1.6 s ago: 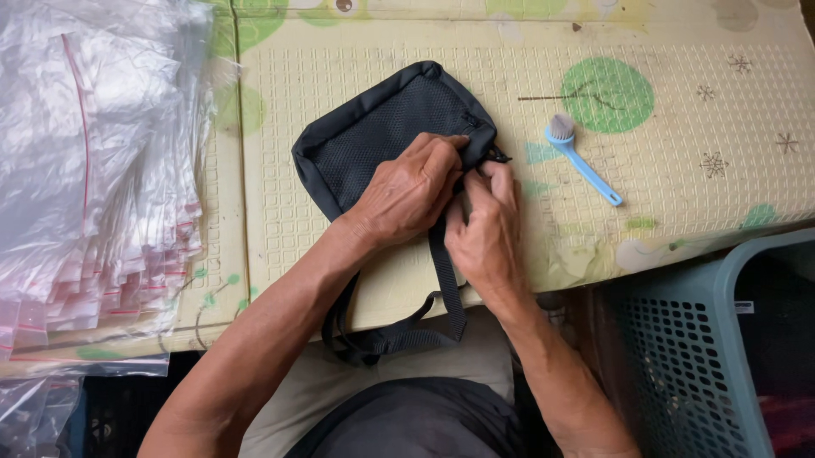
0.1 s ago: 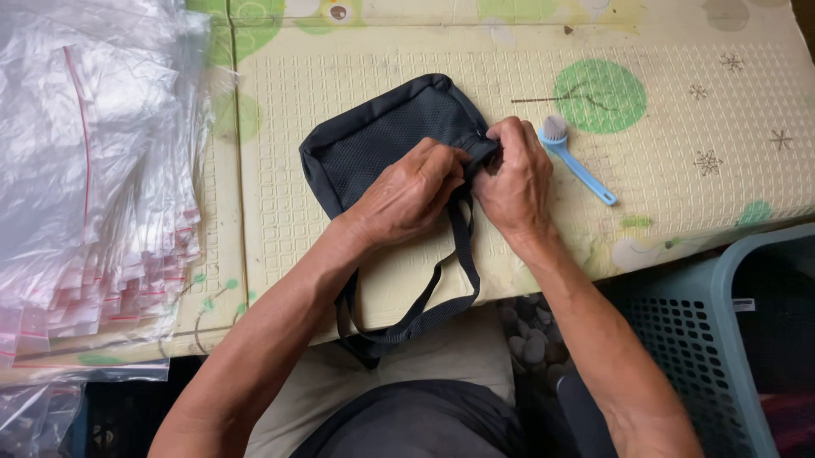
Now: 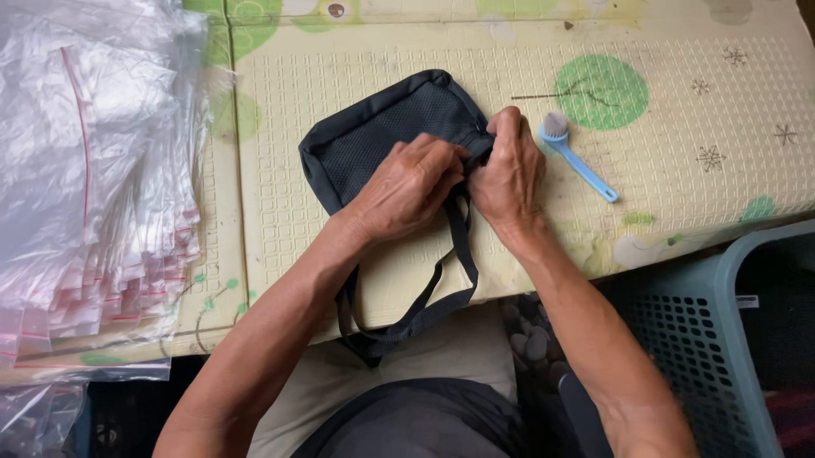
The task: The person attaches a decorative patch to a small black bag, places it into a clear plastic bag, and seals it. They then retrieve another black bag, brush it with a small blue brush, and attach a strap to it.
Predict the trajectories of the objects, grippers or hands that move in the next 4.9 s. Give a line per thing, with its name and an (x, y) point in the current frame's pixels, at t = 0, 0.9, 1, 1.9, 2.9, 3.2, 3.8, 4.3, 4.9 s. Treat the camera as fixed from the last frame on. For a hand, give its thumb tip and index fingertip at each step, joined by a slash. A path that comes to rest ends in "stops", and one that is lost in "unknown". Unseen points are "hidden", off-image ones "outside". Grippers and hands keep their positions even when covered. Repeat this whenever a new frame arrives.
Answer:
small black mesh-pocket bag with strap: (395, 151) (398, 149) (400, 150) (404, 154) (408, 159) stops
left hand: (461, 179)/(455, 173) (452, 193)/(449, 187) (454, 194)/(451, 189) (456, 187)/(451, 183) (470, 198)/(466, 194) (464, 190)/(463, 188) (468, 196)/(464, 192) (466, 184)/(461, 181) (459, 186)/(457, 180)
right hand: (462, 142)/(495, 130) (471, 149)/(504, 138) (465, 143)/(504, 114) (464, 207)/(481, 195) (486, 164)/(511, 115) (470, 206)/(511, 186) (485, 156)/(521, 133) (507, 205)/(523, 191) (477, 195)/(501, 185)

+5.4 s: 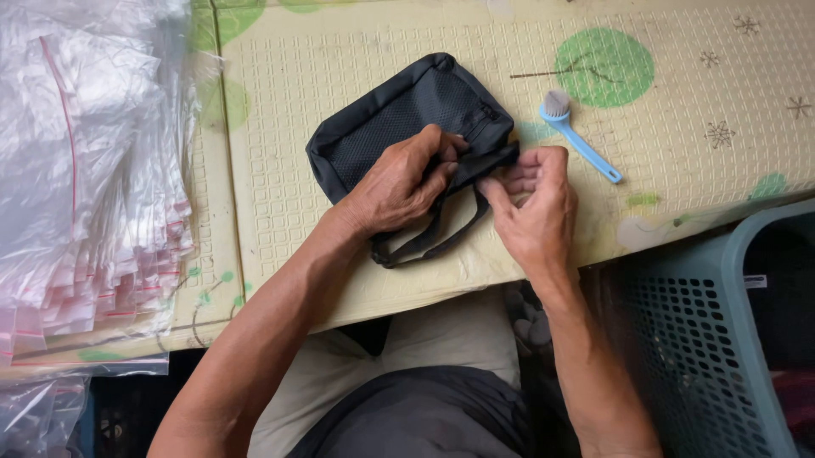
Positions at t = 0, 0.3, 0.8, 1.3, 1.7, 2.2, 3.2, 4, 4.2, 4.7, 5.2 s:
left hand: (454, 168)/(452, 163) (455, 168)/(452, 163) (456, 165)/(451, 161) (462, 177)/(456, 168) (461, 177)/(464, 164) (448, 174)/(465, 166) (492, 162)/(494, 168) (398, 252)/(406, 250) (399, 262)/(407, 253) (395, 274)/(399, 267) (394, 278)/(395, 267)
right hand: (490, 184)/(521, 166) (491, 188)/(521, 148) (502, 200)/(476, 171) (496, 182)/(479, 168) (483, 202)/(494, 178) (524, 225)/(502, 217) (527, 217)/(523, 213) (498, 179)/(536, 153) (499, 175)/(536, 146) (486, 200)/(511, 175) (463, 202)/(469, 196)

